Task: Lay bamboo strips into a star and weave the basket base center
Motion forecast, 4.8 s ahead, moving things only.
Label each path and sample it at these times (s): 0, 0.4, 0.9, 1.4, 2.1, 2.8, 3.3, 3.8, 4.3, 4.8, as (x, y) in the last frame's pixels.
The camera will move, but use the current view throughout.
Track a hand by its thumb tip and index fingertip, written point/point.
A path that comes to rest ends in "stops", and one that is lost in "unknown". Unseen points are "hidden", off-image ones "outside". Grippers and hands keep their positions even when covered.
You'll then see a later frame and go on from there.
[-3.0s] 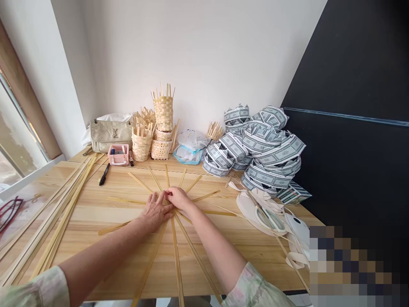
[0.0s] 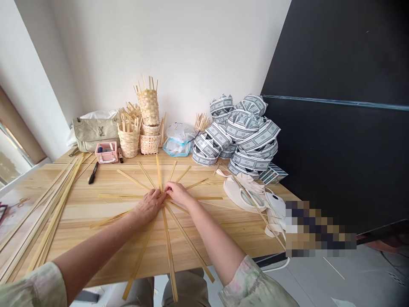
long thin bamboo weaving strip: (220, 207) (220, 197) (218, 185) (215, 182) (214, 166) (217, 167) (217, 169) (217, 165) stops
right hand: (169, 191)/(164, 192) (182, 191)/(178, 195) (183, 190)/(179, 191) (178, 182)/(173, 183) (183, 184)/(179, 185) (181, 179)/(183, 172) (183, 175)/(184, 177) (182, 180)/(184, 180) (183, 181)/(183, 181) (185, 178)/(184, 181)

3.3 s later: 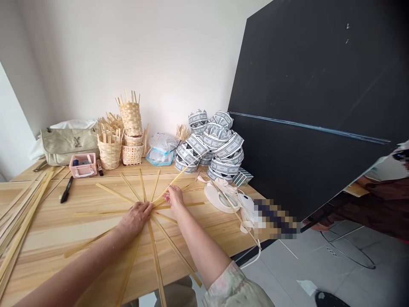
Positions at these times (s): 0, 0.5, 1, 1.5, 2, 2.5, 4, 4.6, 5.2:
long thin bamboo weaving strip: (198, 177) (198, 173) (198, 173) (197, 173) (197, 172) (195, 178) (196, 188) stops
right hand: (168, 184)/(169, 186) (167, 190)/(169, 190) (168, 190)/(168, 190) (170, 187)/(169, 190) (169, 189)/(170, 190) (163, 191)/(168, 189) (165, 194)/(163, 188) (167, 197)/(166, 198) (163, 198)/(164, 200)

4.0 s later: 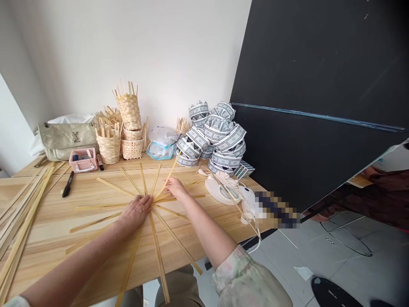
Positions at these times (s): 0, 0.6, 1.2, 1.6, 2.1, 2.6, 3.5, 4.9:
long thin bamboo weaving strip: (197, 182) (198, 183) (199, 183) (201, 192) (205, 212) (210, 227) (214, 219) (210, 191)
right hand: (166, 188)/(163, 182) (168, 190)/(167, 192) (164, 191)/(165, 193) (165, 196)/(163, 198) (161, 198)/(158, 200) (160, 199)/(156, 199) (170, 203)/(166, 203) (170, 194)/(167, 196)

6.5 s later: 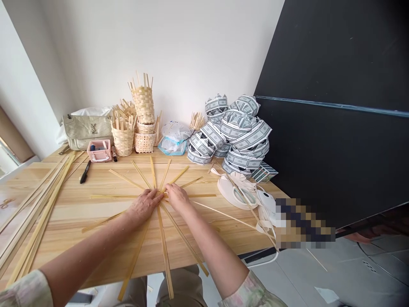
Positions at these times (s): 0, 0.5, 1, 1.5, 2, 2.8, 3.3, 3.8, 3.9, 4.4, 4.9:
long thin bamboo weaving strip: (230, 217) (231, 220) (231, 221) (223, 186) (217, 195) (220, 211) (214, 235) (193, 247) (193, 248) (187, 259) (183, 242)
right hand: (168, 194)/(164, 191) (167, 192)/(165, 194) (175, 195)/(171, 196) (174, 191)/(172, 193) (205, 197)/(197, 194) (186, 201)/(183, 200) (170, 205)/(169, 206) (169, 199)/(167, 200) (168, 200)/(167, 201) stops

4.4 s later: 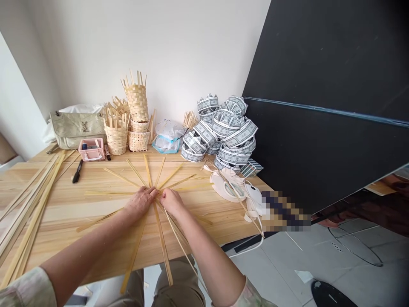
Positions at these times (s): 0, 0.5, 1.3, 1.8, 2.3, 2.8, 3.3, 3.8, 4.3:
long thin bamboo weaving strip: (183, 251) (180, 235) (184, 239) (185, 233) (194, 247) (198, 252) (169, 266) (136, 251) (140, 237)
left hand: (152, 197)/(157, 196) (153, 197)/(159, 193) (154, 198)/(157, 196) (154, 199)/(158, 193) (154, 200)/(157, 192) (154, 201)/(158, 192) (157, 204)/(158, 192) (161, 208)/(159, 193) (155, 202)/(160, 193)
right hand: (163, 199)/(161, 199) (163, 198)/(160, 199) (172, 210)/(169, 205) (197, 245)/(184, 239) (207, 261)/(196, 255) (204, 245)/(199, 255) (168, 275)/(164, 259) (139, 271)/(131, 249) (176, 207)/(171, 209)

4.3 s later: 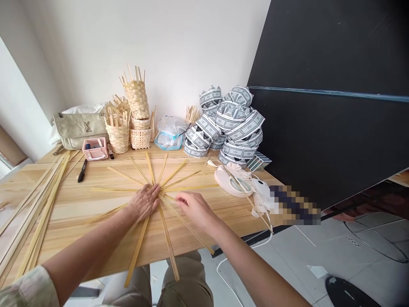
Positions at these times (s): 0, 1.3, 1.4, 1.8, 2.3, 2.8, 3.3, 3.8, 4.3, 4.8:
long thin bamboo weaving strip: (144, 235) (161, 252) (168, 253) (151, 252) (118, 239) (161, 254) (166, 257) (178, 259) (144, 253) (150, 255)
left hand: (158, 200)/(162, 191) (151, 202)/(160, 189) (151, 202)/(159, 189) (153, 200)/(160, 187) (157, 199)/(156, 200) (154, 200)/(155, 201) (153, 199)/(159, 190) (157, 201)/(163, 192) (160, 205)/(160, 203) (158, 209)/(161, 203)
right hand: (179, 204)/(174, 207) (164, 193)/(165, 191) (164, 193)/(165, 190) (163, 193)/(165, 190) (163, 193)/(166, 190) (163, 193)/(166, 191) (167, 195)/(165, 191) (172, 209)/(166, 207) (160, 217)/(157, 205) (155, 223)/(153, 221)

